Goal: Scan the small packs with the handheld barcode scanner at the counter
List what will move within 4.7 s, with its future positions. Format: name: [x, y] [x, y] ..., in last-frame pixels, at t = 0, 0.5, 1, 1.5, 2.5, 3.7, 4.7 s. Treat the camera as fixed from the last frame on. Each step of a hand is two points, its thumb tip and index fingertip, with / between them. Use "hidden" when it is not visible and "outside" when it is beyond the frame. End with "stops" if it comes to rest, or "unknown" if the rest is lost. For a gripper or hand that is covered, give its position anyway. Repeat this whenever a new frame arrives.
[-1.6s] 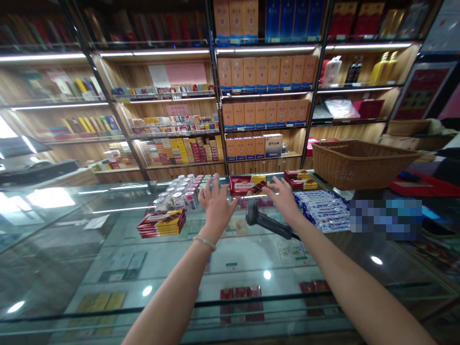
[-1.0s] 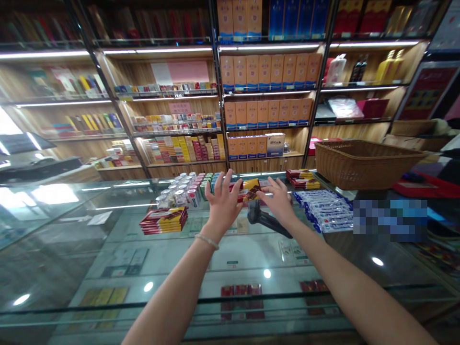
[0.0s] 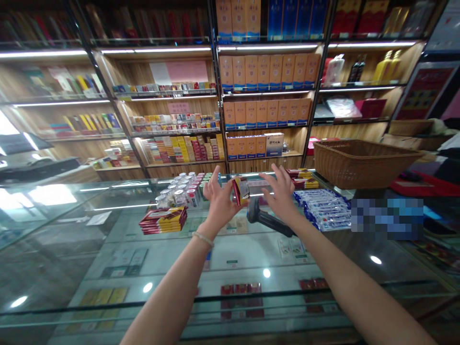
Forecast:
red and yellow chocolate pack: [239, 193] [249, 197] [251, 190] [246, 188] [231, 189] [225, 188] [227, 187]
black handheld barcode scanner: [267, 218] [267, 218] [267, 218] [267, 218] [265, 208] [246, 209] [257, 211]
left hand: [249, 199]/[239, 181] [256, 209]/[246, 186] [245, 205]/[236, 174] [237, 200]/[235, 181] [226, 200]/[222, 182] stops
right hand: [263, 189]/[257, 177] [255, 205]/[253, 184] [264, 198]/[260, 180] [257, 199]/[261, 172] [259, 215]/[261, 205] [242, 221]/[244, 207] [252, 221]/[255, 207]

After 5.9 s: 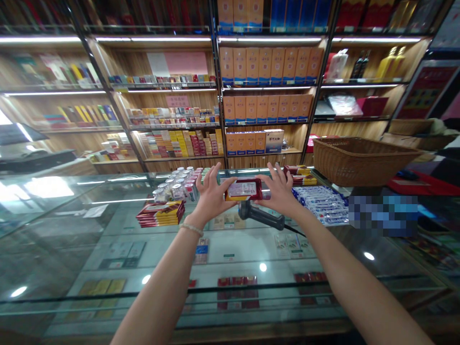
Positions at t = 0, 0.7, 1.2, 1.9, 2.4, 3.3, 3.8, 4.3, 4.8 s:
red and yellow chocolate pack: [244, 190] [244, 190] [248, 190] [246, 188] [248, 185] [193, 192] [155, 208] [158, 210] [161, 213]
left hand: [239, 201]/[234, 181] [244, 202]/[242, 179] [245, 199]/[243, 178] [251, 203]/[243, 177] [240, 196]/[231, 172] [184, 205]/[176, 179] [148, 220]/[141, 200] [150, 221]/[145, 204] [153, 222]/[150, 208]
right hand: [255, 201]/[257, 178] [251, 204]/[249, 182] [255, 202]/[256, 172] [254, 199]/[256, 178] [258, 196]/[261, 178] [210, 202]/[214, 182] [169, 216]/[179, 197] [169, 216]/[178, 200] [173, 218]/[180, 202]

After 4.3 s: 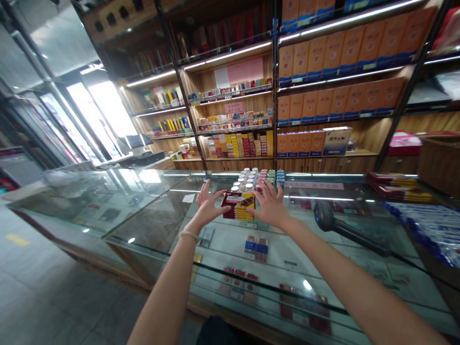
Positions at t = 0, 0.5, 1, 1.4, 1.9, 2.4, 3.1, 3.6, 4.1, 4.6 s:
left hand: [230, 208]/[225, 193] [230, 209]/[227, 196] [230, 208]/[225, 199] [229, 207]/[224, 202] [229, 206]/[221, 195] [234, 207]/[230, 189] [273, 183]/[266, 166] [323, 174]/[314, 159] [367, 169]/[356, 155] [383, 171]/[369, 157]
right hand: [248, 206]/[252, 193] [249, 208]/[253, 195] [250, 209]/[256, 205] [252, 210]/[255, 205] [250, 210]/[256, 199] [247, 212]/[250, 192] [292, 195]/[291, 175] [351, 181]/[350, 162] [414, 171]/[417, 152] [421, 168]/[428, 151]

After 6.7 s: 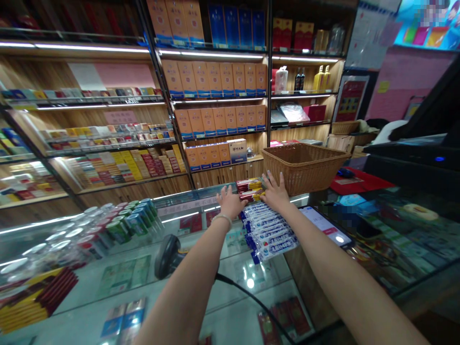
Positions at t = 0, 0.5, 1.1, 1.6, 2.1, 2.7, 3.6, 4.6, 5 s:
red and yellow chocolate pack: [251, 185] [250, 187] [234, 175] [191, 181] [159, 220] [162, 228] [152, 243] [152, 267] [153, 263]
left hand: [247, 200]/[242, 199] [241, 198]/[237, 200] [223, 186]/[219, 179] [176, 197]/[169, 184] [143, 238]/[135, 225] [140, 245]/[135, 230] [159, 250]/[147, 228] [166, 265]/[156, 237] [169, 272]/[153, 234]
right hand: [260, 195]/[261, 190] [256, 196]/[259, 192] [247, 181]/[249, 177] [212, 188]/[214, 182] [185, 224]/[188, 217] [182, 229]/[188, 228] [165, 242]/[176, 245] [175, 260]/[169, 225] [176, 254]/[173, 229]

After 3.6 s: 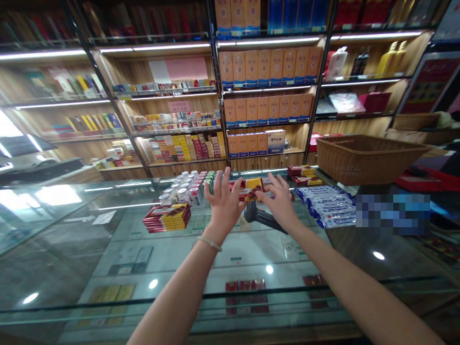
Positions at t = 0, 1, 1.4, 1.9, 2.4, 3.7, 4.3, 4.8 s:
black handheld barcode scanner: [264, 218] [264, 218] [264, 218] [264, 218] [264, 218] [269, 198] [259, 209] [260, 207]
red and yellow chocolate pack: [247, 190] [250, 204] [251, 201] [254, 193] [249, 190] [231, 187] stops
left hand: [247, 197]/[242, 180] [257, 206]/[251, 186] [261, 210]/[250, 183] [250, 207]/[244, 177] [242, 201]/[238, 183] [227, 198]/[221, 182] stops
right hand: [255, 191]/[258, 196] [258, 206]/[256, 180] [260, 202]/[259, 183] [267, 197]/[265, 181] [260, 198]/[258, 175] [265, 209]/[265, 200] [256, 223]/[257, 205] [259, 218]/[260, 201]

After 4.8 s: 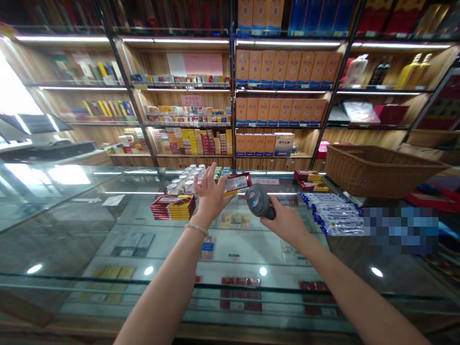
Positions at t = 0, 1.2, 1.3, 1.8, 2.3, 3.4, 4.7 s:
black handheld barcode scanner: [264, 206] [263, 214] [263, 214] [267, 219] stops
red and yellow chocolate pack: [236, 183] [238, 183] [238, 183] [240, 184] [249, 187] [262, 188] [257, 184]
left hand: [232, 193]/[228, 177] [235, 194]/[229, 176] [235, 194]/[229, 176] [236, 194]/[230, 176] [242, 197]/[239, 177] [246, 187]/[242, 182] [244, 191]/[235, 170]
right hand: [262, 216]/[264, 200] [261, 224]/[261, 210] [260, 223]/[261, 210] [257, 205]/[262, 187] [258, 199]/[259, 174] [256, 196]/[259, 176] [265, 194]/[269, 175]

